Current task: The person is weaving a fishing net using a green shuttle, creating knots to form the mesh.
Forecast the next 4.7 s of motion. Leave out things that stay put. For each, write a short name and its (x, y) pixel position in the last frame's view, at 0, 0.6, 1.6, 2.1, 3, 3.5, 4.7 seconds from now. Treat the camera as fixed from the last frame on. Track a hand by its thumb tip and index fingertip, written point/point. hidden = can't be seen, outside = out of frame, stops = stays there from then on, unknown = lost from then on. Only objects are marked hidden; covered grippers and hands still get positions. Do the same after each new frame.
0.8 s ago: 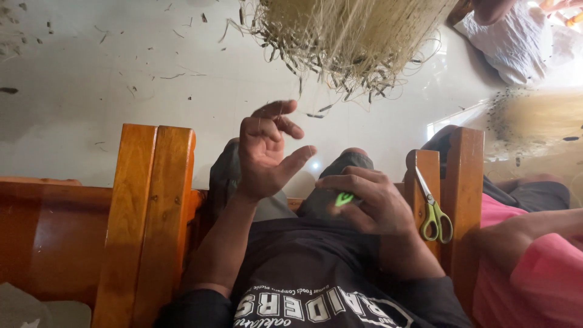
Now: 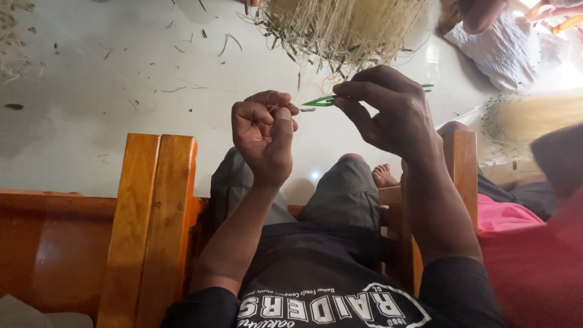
green netting shuttle: (366, 95) (334, 101) (456, 135) (499, 122) (345, 190) (340, 158) (319, 78)
left hand: (287, 111)/(274, 121) (296, 111)/(279, 115) (315, 114)/(304, 119) (306, 116)/(291, 121) (320, 115)/(290, 114) (298, 93)/(289, 77) (262, 106)/(243, 100)
right hand: (340, 97)/(335, 94) (336, 90)/(338, 89) (455, 148)/(460, 130) (547, 144)/(566, 112) (355, 193)/(348, 188) (350, 152)/(337, 144) (300, 77)/(304, 75)

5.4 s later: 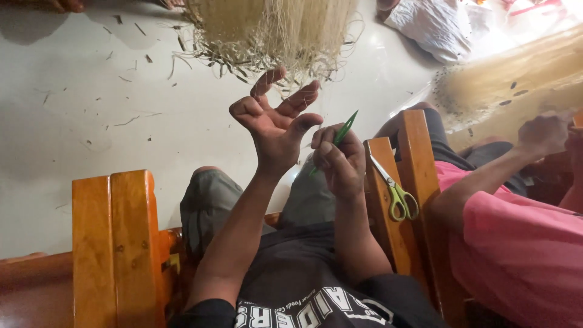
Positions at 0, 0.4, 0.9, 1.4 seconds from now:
left hand: (320, 114)/(264, 109) (311, 124)/(261, 122) (300, 146)/(252, 130) (298, 142)/(253, 135)

